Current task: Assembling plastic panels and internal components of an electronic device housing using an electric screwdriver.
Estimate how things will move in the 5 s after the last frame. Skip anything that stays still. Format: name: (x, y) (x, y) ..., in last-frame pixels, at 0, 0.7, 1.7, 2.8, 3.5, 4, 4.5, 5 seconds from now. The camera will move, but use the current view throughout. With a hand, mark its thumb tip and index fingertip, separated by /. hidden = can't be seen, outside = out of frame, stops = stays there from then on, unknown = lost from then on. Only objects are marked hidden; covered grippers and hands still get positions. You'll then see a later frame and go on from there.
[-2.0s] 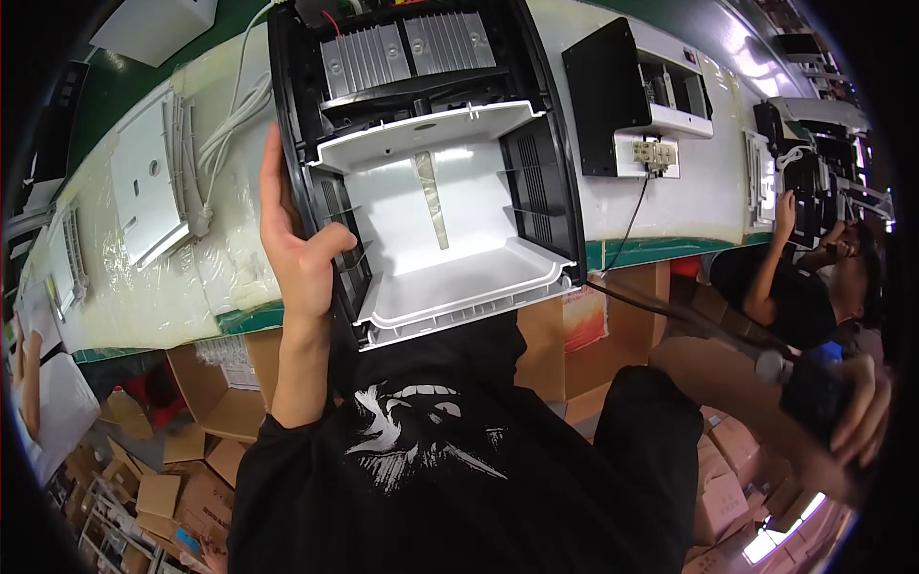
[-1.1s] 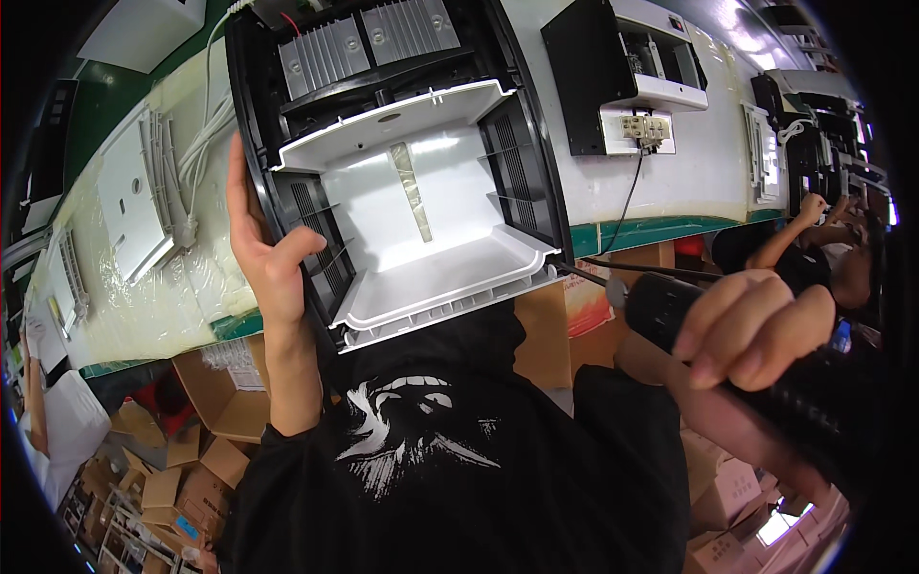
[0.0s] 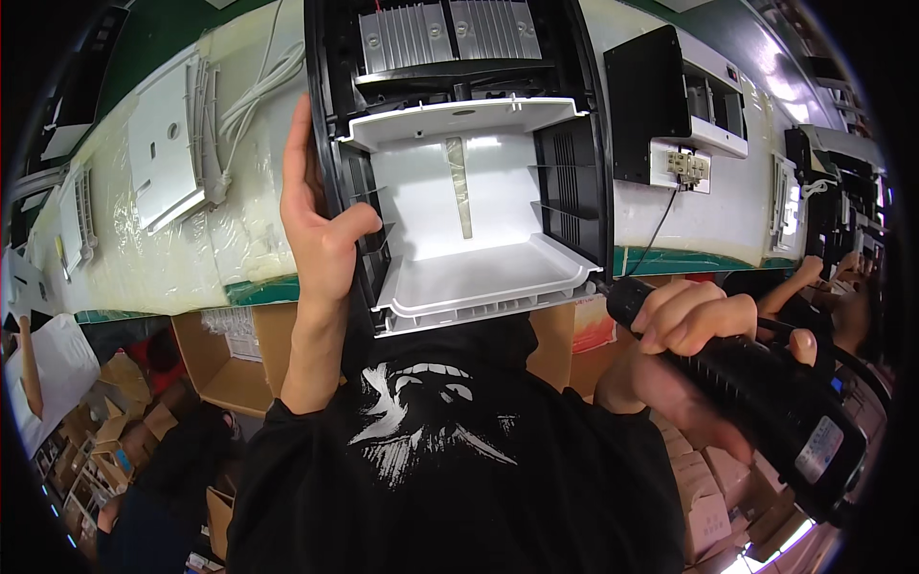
black device housing with white liner panels: (459, 151) (453, 144) (465, 134) (508, 137) (514, 139) (533, 128) (522, 113) (472, 134)
black electric screwdriver: (732, 380) (816, 400) (835, 193) (418, 529) (274, 464) (328, 453) (454, 523) (777, 222)
left hand: (366, 212)/(313, 95) (362, 217)/(313, 102) (371, 211)/(323, 97) (400, 202)/(334, 103) (403, 203)/(335, 104) (416, 200)/(343, 105) (412, 199)/(351, 92) (378, 206)/(327, 105)
right hand: (747, 471)/(809, 301) (787, 514)/(844, 424) unknown

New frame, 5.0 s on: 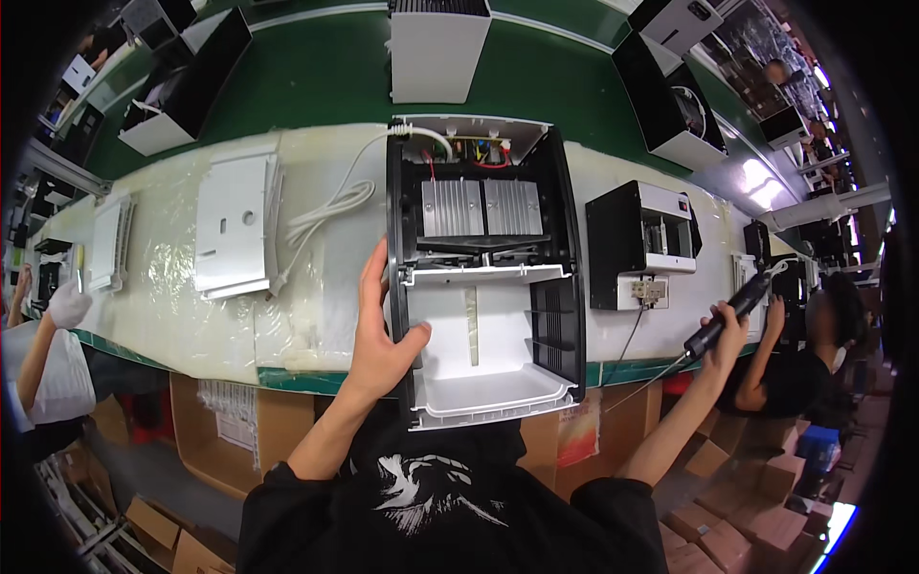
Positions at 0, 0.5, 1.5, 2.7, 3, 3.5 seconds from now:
black device housing with white liner panels: (481, 273) (477, 263) (447, 184) outside stops
black electric screwdriver: (728, 313) (687, 287) (698, 284) stops
black housing with white end panel: (438, 50) (438, 50) (438, 50) (508, 22) (519, 26) (579, 63)
left hand: (416, 326)/(386, 242) (360, 241)/(346, 209) (393, 288)/(409, 262) (433, 159)/(438, 145) (435, 168)/(443, 155) (435, 171)/(441, 156)
right hand: (723, 301)/(737, 297) (691, 294)/(700, 291) (393, 331)/(379, 268) (480, 35)/(524, 1) (516, 32)/(543, 24) (634, 85)/(642, 97)

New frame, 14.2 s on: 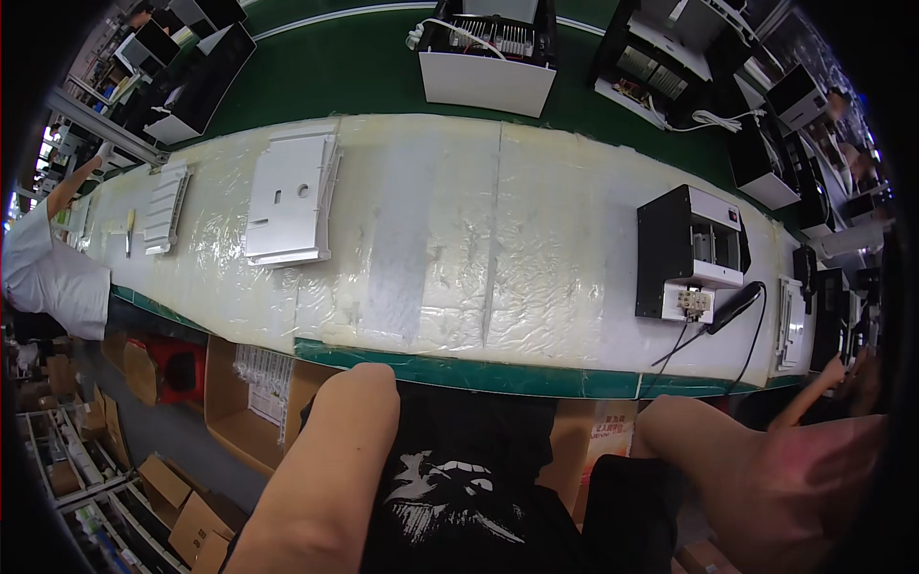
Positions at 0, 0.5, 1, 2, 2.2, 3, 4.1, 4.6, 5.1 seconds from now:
black housing with heatsinks and white cord: (488, 55) (488, 55) (488, 55) (488, 55) (558, 39) (533, 120) (472, 251) (498, 240) (502, 242)

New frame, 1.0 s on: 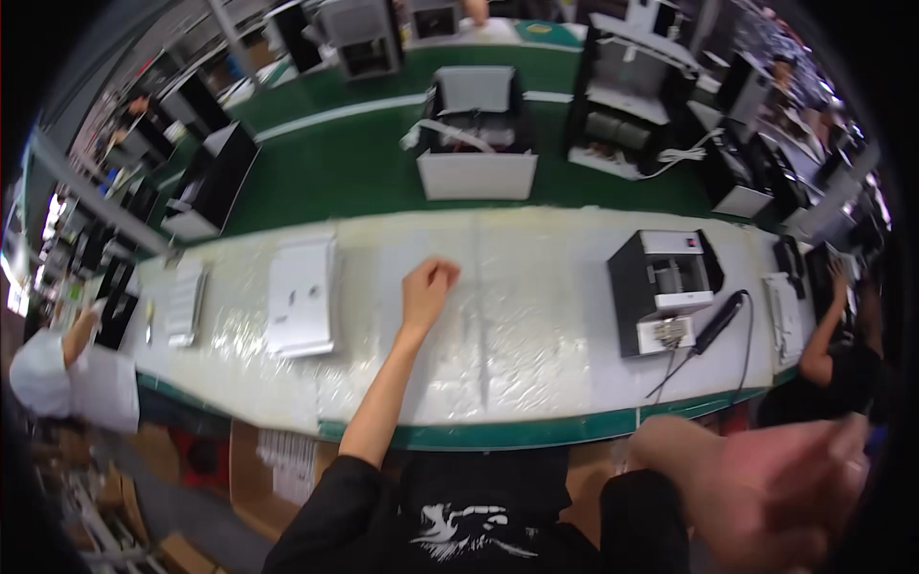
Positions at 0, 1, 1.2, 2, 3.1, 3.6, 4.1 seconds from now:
black housing with heatsinks and white cord: (475, 136) (475, 136) (497, 123) (480, 211) (448, 329) (471, 317) (473, 319)
left hand: (442, 268)/(454, 270) (449, 255)/(456, 255) (467, 157)/(452, 159) (413, 238)/(410, 207) (413, 401)/(392, 343) (552, 420)/(564, 385) (542, 406)/(547, 387)

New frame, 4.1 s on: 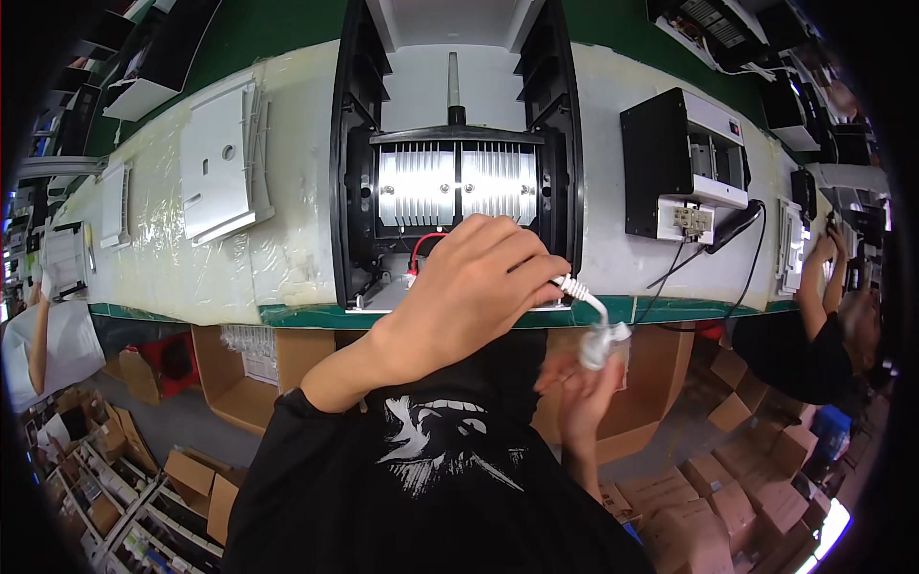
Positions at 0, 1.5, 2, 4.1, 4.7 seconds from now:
black housing with heatsinks and white cord: (457, 161) (444, 145) (433, 195) stops
white plastic panel with cutouts: (221, 162) (221, 162) (220, 157) (448, 52) (454, 82)
left hand: (549, 292)/(560, 268) (547, 300)/(542, 283) (292, 145)/(214, 126) (385, 141)/(363, 71) (421, 127)/(409, 68)
right hand: (603, 357)/(565, 354) (602, 254)/(599, 269) (641, 219)/(630, 229) (570, 49)/(515, 9) (527, 91)/(523, 79)

